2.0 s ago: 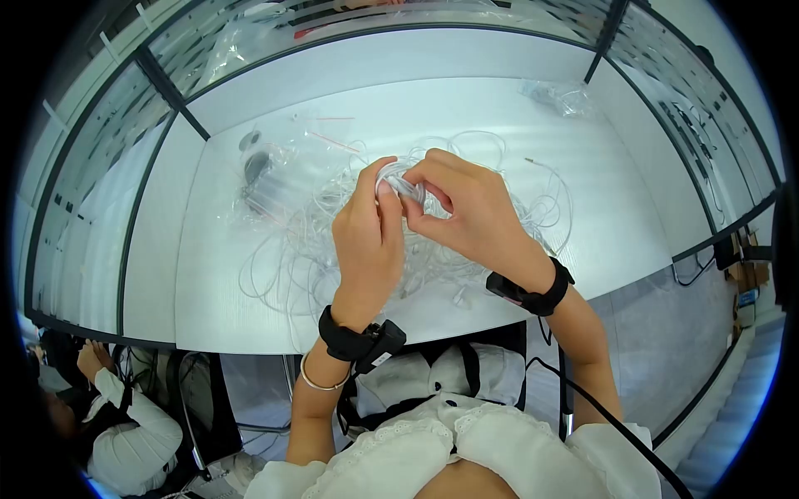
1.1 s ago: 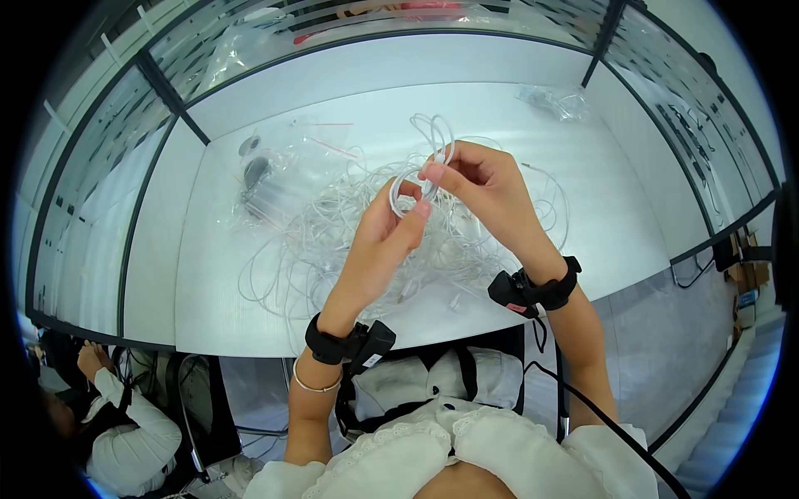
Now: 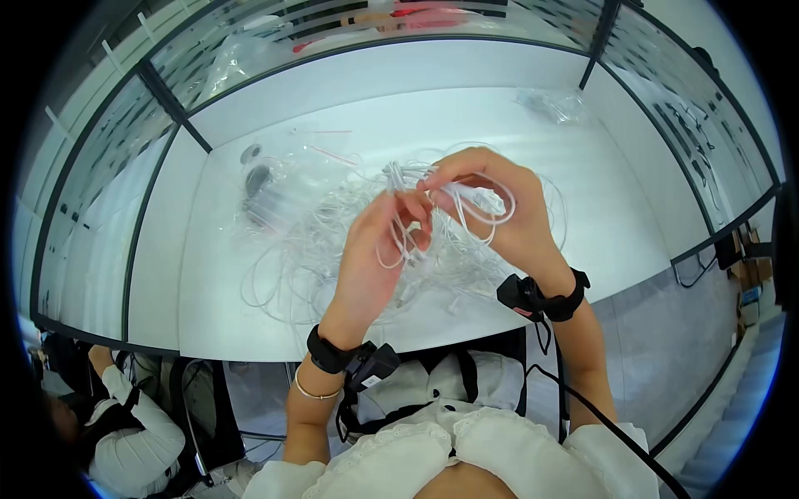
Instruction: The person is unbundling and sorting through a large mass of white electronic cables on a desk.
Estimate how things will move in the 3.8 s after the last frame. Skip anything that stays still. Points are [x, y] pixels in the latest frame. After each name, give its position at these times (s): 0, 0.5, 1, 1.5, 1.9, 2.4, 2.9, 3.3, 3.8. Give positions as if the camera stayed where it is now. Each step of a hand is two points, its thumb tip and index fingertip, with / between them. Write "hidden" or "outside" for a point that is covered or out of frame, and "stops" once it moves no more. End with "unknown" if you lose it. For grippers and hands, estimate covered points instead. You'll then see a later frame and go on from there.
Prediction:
coiled white earphone cable: [418, 197] [379, 197] [414, 215] [416, 203] [406, 206] [422, 232] [437, 161] [435, 163] [443, 160]
clear zip bag with red seal: hidden hidden hidden hidden hidden hidden hidden [274, 199] [274, 159]
left hand: [386, 196]/[421, 204] [394, 195]/[392, 176] [433, 227]/[414, 201] [443, 242]/[454, 230] [427, 230]/[440, 237] [442, 257]/[450, 253] [329, 242]/[336, 213] [264, 204]/[252, 200] [238, 102]/[249, 114]
right hand: [440, 206]/[433, 182] [439, 277]/[405, 242] [422, 207]/[431, 198] [418, 165]/[421, 163] [415, 165]/[406, 151] [400, 266]/[385, 253] [418, 169]/[410, 200] [427, 164]/[419, 197] [433, 162]/[427, 194]

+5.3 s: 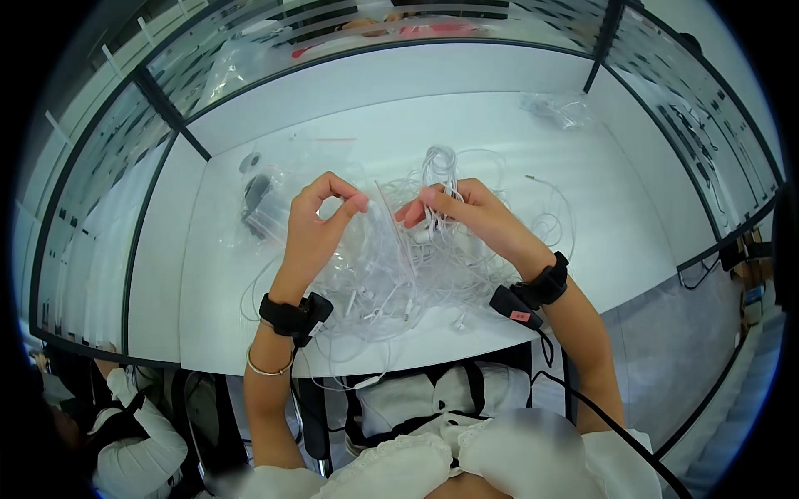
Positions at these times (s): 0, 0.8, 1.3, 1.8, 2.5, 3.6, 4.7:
coiled white earphone cable: [438, 185] [428, 196] [436, 189] [433, 194] [423, 205] [417, 232] [417, 217]
clear zip bag with red seal: [372, 240] [372, 265] [381, 268] [378, 250] [385, 263] [362, 254] [384, 241]
left hand: [362, 200]/[354, 205] [383, 227]/[378, 209] [378, 202]/[380, 205] [352, 183]/[356, 215] [373, 202]/[372, 214] [352, 186]/[349, 188] [409, 262]/[393, 188]
right hand: [428, 192]/[413, 225] [415, 206]/[400, 234] [424, 193]/[408, 223] [418, 202]/[409, 230] [417, 219]/[404, 234] [419, 259]/[397, 275] [404, 233]/[399, 249]

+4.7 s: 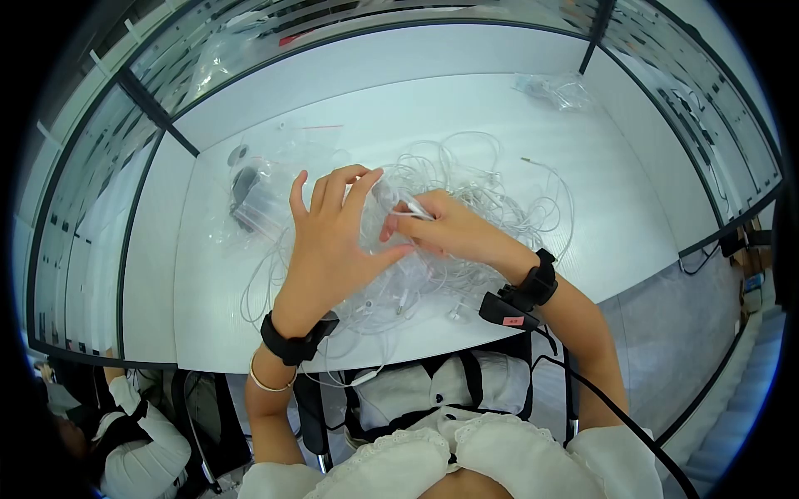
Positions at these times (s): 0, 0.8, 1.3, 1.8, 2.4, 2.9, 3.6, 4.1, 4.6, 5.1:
coiled white earphone cable: [406, 203] [421, 177] [421, 212] [418, 209] [413, 219] [370, 161] [390, 188] [376, 166] hidden hidden
clear zip bag with red seal: [372, 231] [388, 236] [383, 220] [394, 234] [333, 190] [332, 164] [343, 167] [361, 143] [339, 184] [350, 171]
left hand: [400, 252]/[379, 174] [414, 267]/[384, 154] [404, 258]/[391, 156] [409, 275]/[421, 173] [407, 261]/[429, 177] [415, 247]/[422, 172] [394, 230]/[385, 202] [406, 227]/[400, 221] [419, 257]/[412, 252] [424, 260]/[418, 223]
right hand: [393, 221]/[389, 239] [412, 181]/[391, 205] [420, 240]/[423, 245] [423, 221]/[411, 220] [405, 230]/[378, 213] [404, 191]/[382, 155] [395, 204]/[374, 162] [401, 200]/[380, 154] [395, 236]/[359, 185] [407, 215]/[375, 166]

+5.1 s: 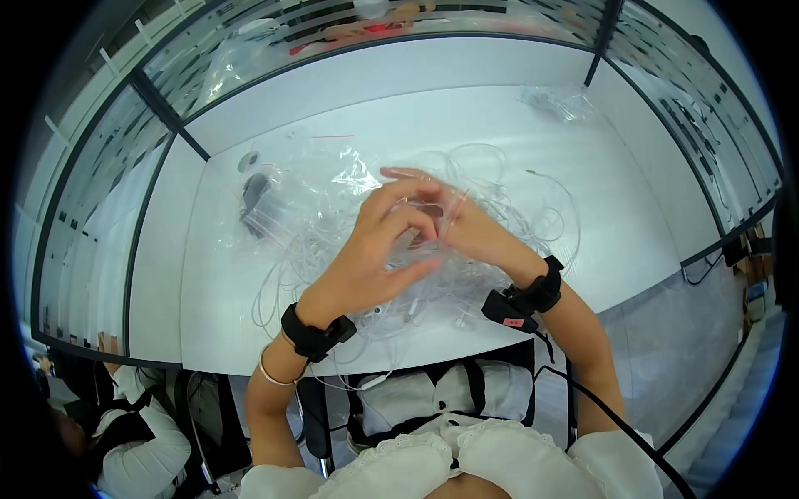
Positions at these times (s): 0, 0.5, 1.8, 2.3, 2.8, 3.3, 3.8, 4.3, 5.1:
coiled white earphone cable: hidden hidden [369, 196] [323, 166] [412, 240] [400, 247] [400, 260] [396, 263] [396, 266]
clear zip bag with red seal: [362, 181] [354, 148] [368, 190] [320, 153] [398, 215] [388, 227] [392, 248] stops
left hand: [431, 268]/[427, 232] [387, 217]/[421, 158] [370, 214]/[370, 158] [317, 167]/[315, 161] [368, 190]/[391, 194] [360, 194]/[361, 194] [373, 215]/[371, 211] [380, 216]/[375, 212] [379, 214]/[373, 211]
right hand: [416, 224]/[386, 177] [389, 196]/[383, 162] [399, 183]/[383, 180] [419, 152]/[400, 120] [424, 145]/[415, 162] [417, 171]/[423, 174] [391, 210]/[400, 204] stops

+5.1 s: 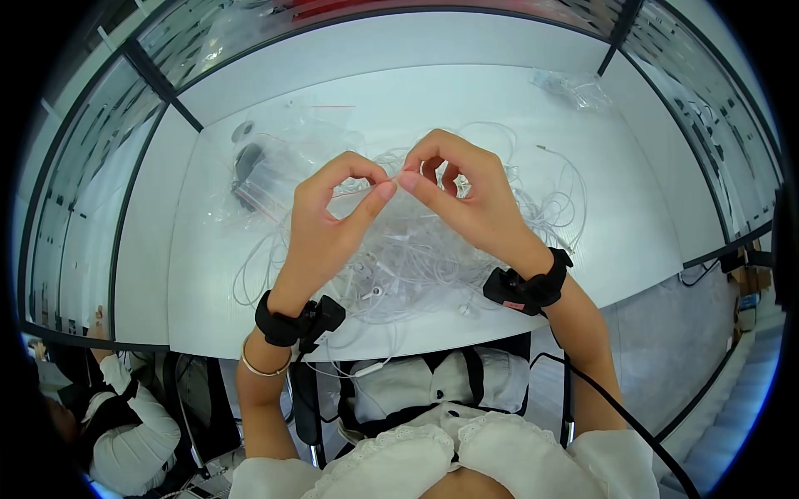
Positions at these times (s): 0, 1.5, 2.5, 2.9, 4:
coiled white earphone cable: [406, 247] [414, 244] [419, 238] [424, 236] [421, 231]
clear zip bag with red seal: [399, 231] [405, 223] [406, 218] [411, 217] [408, 201]
left hand: [389, 188]/[382, 183] [384, 182]/[375, 178] [378, 176]/[372, 175] [389, 177]/[385, 176] [367, 165]/[363, 168]
right hand: [406, 182]/[414, 176] [413, 177]/[419, 170] [420, 165]/[420, 162] [424, 163]/[426, 160] [446, 133]/[435, 138]

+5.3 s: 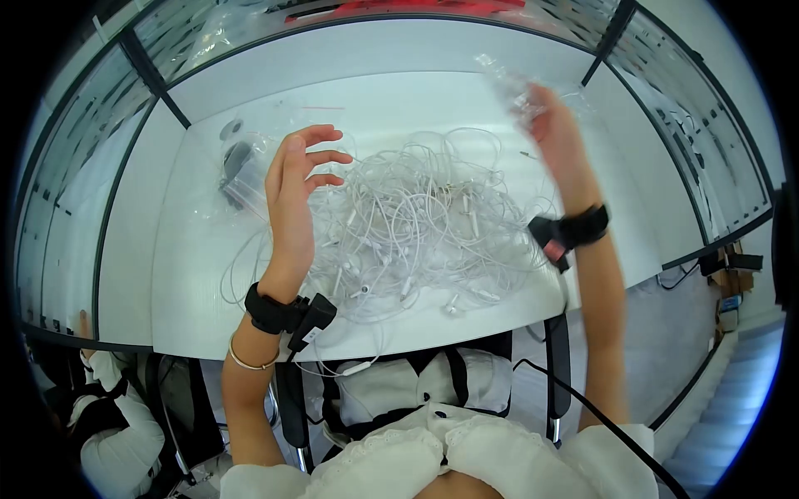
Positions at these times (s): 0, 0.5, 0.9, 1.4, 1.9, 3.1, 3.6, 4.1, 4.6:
coiled white earphone cable: [524, 106] [563, 99] [563, 99] [563, 99] [563, 99] [563, 99] [563, 99] [563, 99] hidden
clear zip bag with red seal: [514, 92] [555, 94] stops
tangled mass of white cables: [406, 227] [406, 227] [406, 227] [397, 230] [401, 208] [340, 203] [351, 204] [363, 200] [369, 193]
left hand: [295, 137]/[331, 131] [352, 168]/[356, 157] [388, 228]/[389, 188] [381, 219]/[385, 195] [264, 130]/[265, 122] [273, 85]/[282, 84] [277, 153]/[275, 132] [324, 132]/[340, 130] [349, 130]/[359, 125]
right hand: [539, 85]/[513, 80] [575, 107]/[569, 121] [460, 162]/[459, 155] [458, 144]/[465, 144] [580, 30]/[576, 60] [357, 132]/[353, 121] [390, 109]/[405, 118] [370, 83]/[375, 95] [408, 90]/[412, 105]

